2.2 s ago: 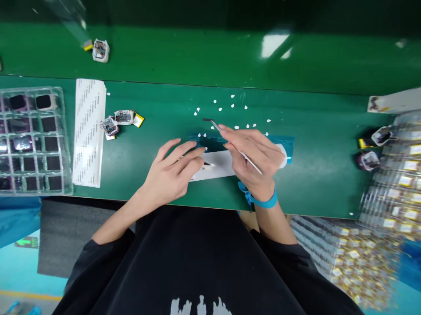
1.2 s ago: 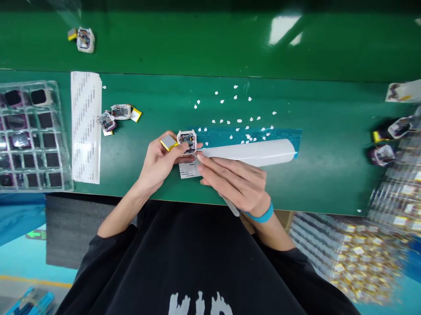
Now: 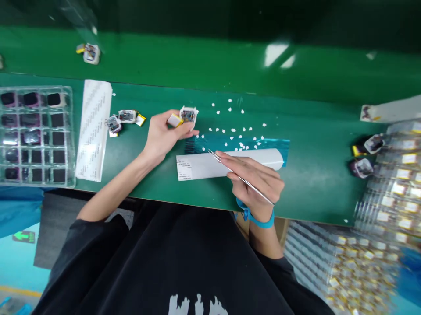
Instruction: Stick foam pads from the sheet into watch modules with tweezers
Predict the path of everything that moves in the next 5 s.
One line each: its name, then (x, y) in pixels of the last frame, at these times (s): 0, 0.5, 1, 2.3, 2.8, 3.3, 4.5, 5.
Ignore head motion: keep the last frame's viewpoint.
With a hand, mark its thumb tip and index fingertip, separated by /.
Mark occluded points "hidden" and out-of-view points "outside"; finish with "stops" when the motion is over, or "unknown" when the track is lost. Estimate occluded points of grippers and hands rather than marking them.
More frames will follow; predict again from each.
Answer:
metal tweezers: (241, 178) (255, 183) (219, 180) (207, 175) (222, 160) (228, 163) (225, 165) (225, 164)
white watch module with battery: (188, 115) (156, 43) stops
white watch module with battery: (127, 116) (127, 116) (139, 112) (189, 165) (193, 163) (195, 163) (191, 174) (177, 172)
left hand: (201, 120)/(189, 118) (135, 110)/(134, 95) (147, 119)/(139, 106) (193, 166)/(203, 156) (199, 162)/(205, 161) (204, 162)/(207, 158) (195, 177)/(192, 172) (180, 173)/(185, 169)
right hand: (226, 171)/(219, 159) (239, 173)/(238, 165) (207, 171)/(198, 162) (206, 163)/(195, 163) (208, 157)/(203, 158) (227, 153)/(210, 139) (203, 168)/(197, 174) (220, 152)/(205, 169)

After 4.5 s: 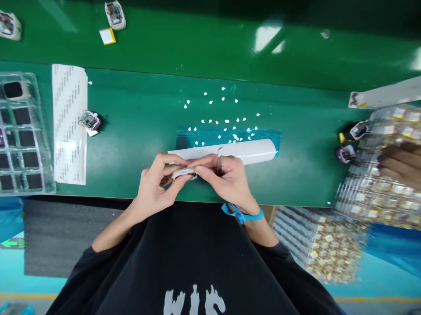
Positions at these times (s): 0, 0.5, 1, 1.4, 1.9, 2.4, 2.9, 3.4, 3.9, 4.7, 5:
metal tweezers: (218, 161) (218, 159) (213, 156) (223, 150) (227, 156) (223, 153) (222, 152) (222, 152) (214, 137) (224, 143) (247, 153)
white watch module with battery: (184, 173) (169, 169) (172, 168) (170, 165) (189, 168) (186, 168) (186, 170) (186, 169) (174, 153) (181, 145) (164, 121)
left hand: (188, 175)/(184, 170) (172, 171)/(177, 166) (174, 169)/(179, 164) (173, 164)/(174, 160) (199, 177)/(200, 158) (197, 178)/(199, 160) (195, 179)/(198, 161) (195, 179)/(197, 161) (173, 156)/(181, 151) (175, 154)/(185, 152) (168, 129)/(169, 130)
right hand: (195, 167)/(190, 172) (213, 147)/(198, 165) (199, 151)/(193, 163) (215, 144)/(205, 159) (215, 149)/(200, 162) (211, 148)/(196, 162) (209, 147)/(196, 163) (206, 148)/(194, 161) (200, 138)/(190, 139) (206, 135)/(195, 127) (226, 148)/(229, 130)

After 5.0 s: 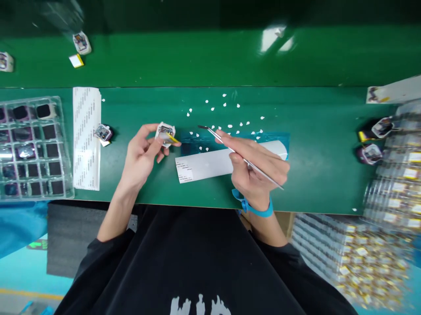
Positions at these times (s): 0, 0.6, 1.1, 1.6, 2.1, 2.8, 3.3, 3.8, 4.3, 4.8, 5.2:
metal tweezers: (245, 159) (230, 192) (217, 195) (212, 198) (211, 200) (223, 194) (248, 203) (237, 200) (206, 178) (199, 182) (210, 173)
white watch module with battery: (165, 133) (182, 148) (181, 154) (182, 154) (181, 154) (185, 152) (122, 59) stops
purple watch module with battery: (103, 132) (103, 132) (103, 132) (103, 132) (103, 132) (103, 132) (103, 132) (107, 138) (174, 173) (174, 175) (179, 172)
left hand: (171, 139)/(172, 139) (186, 149)/(179, 149) (186, 157)/(171, 163) (188, 157)/(172, 164) (186, 157)/(172, 165) (194, 155)/(183, 156) (155, 82)/(139, 67) (118, 141)/(109, 136) (179, 169)/(167, 162) (175, 170)/(172, 173) (183, 173)/(181, 163)
right hand: (226, 154)/(224, 140) (209, 185)/(200, 174) (198, 182)/(192, 179) (194, 185)/(188, 178) (194, 190)/(190, 180) (204, 182)/(192, 173) (226, 184)/(224, 180) (210, 185)/(195, 178) (187, 166)/(182, 170) (190, 174)/(180, 174) (196, 165)/(185, 169)

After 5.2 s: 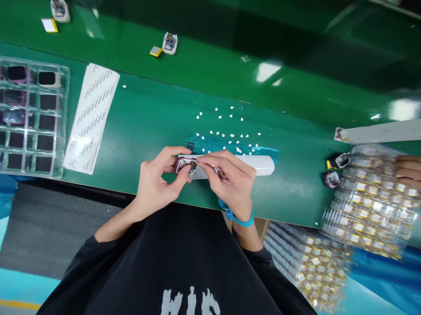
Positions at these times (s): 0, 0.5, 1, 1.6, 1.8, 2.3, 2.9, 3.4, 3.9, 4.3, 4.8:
metal tweezers: (217, 170) (224, 171) (221, 173) (214, 180) (210, 182) (223, 178) (211, 189) (215, 178) (202, 187) (216, 172) (249, 164)
purple watch module with battery: (187, 165) (192, 173) (191, 173) (190, 171) (189, 170) (190, 172) (191, 175) (192, 170) (190, 169) (186, 169) (177, 170)
left hand: (191, 166)/(192, 157) (199, 172)/(199, 167) (200, 172)/(199, 169) (200, 169)/(197, 166) (201, 168)/(196, 166) (204, 167)/(196, 165) (201, 171)/(201, 168) (205, 168)/(194, 163) (195, 168)/(192, 165) (193, 166)/(188, 166) (181, 170)/(185, 168)
right hand: (204, 161)/(195, 162) (203, 165)/(197, 163) (204, 168)/(195, 165) (202, 170)/(192, 163) (206, 170)/(193, 162) (204, 166)/(196, 160) (206, 176)/(192, 163) (217, 165)/(197, 159) (210, 174)/(192, 161) (196, 167)/(192, 160) (247, 158)/(221, 172)

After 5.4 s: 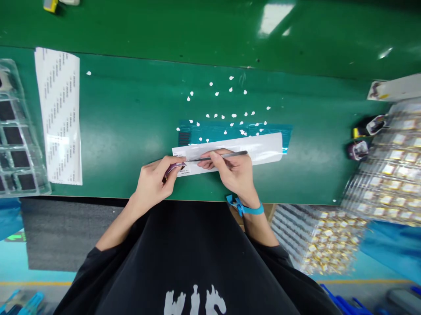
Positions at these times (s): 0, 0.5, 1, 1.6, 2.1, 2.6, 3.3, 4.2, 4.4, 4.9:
metal tweezers: (217, 157) (233, 162) (231, 162) (225, 141) (221, 144) (230, 166) (197, 184) (202, 186) (207, 186) (261, 162)
purple watch module with battery: (173, 169) (189, 171) (193, 173) (178, 161) (184, 151) (142, 138) (146, 145) (157, 151) (167, 150) (161, 25)
left hand: (179, 165)/(183, 162) (198, 179)/(196, 159) (199, 180)/(200, 159) (177, 158)/(180, 153) (179, 150)/(186, 149) (151, 131)/(150, 136) (160, 139)/(145, 144) (172, 140)/(163, 135) (174, 142)/(164, 134) (172, 58)/(161, 31)
right hand: (210, 152)/(201, 160) (230, 153)/(209, 161) (228, 153)/(209, 163) (215, 140)/(199, 138) (209, 142)/(191, 135) (213, 152)/(207, 146) (185, 172)/(175, 173) (187, 175)/(175, 172) (194, 172)/(180, 168) (235, 150)/(219, 146)

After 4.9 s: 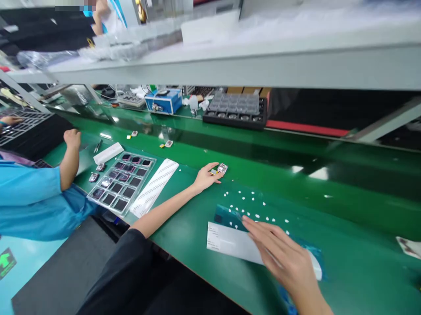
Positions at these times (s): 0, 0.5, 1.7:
metal tweezers: (270, 243) (288, 223) (270, 221)
left hand: (222, 177)/(220, 167) (227, 184)/(225, 185) (228, 186)/(227, 189)
right hand: (255, 234)/(243, 221) (275, 213)/(263, 203) (253, 213)/(246, 204)

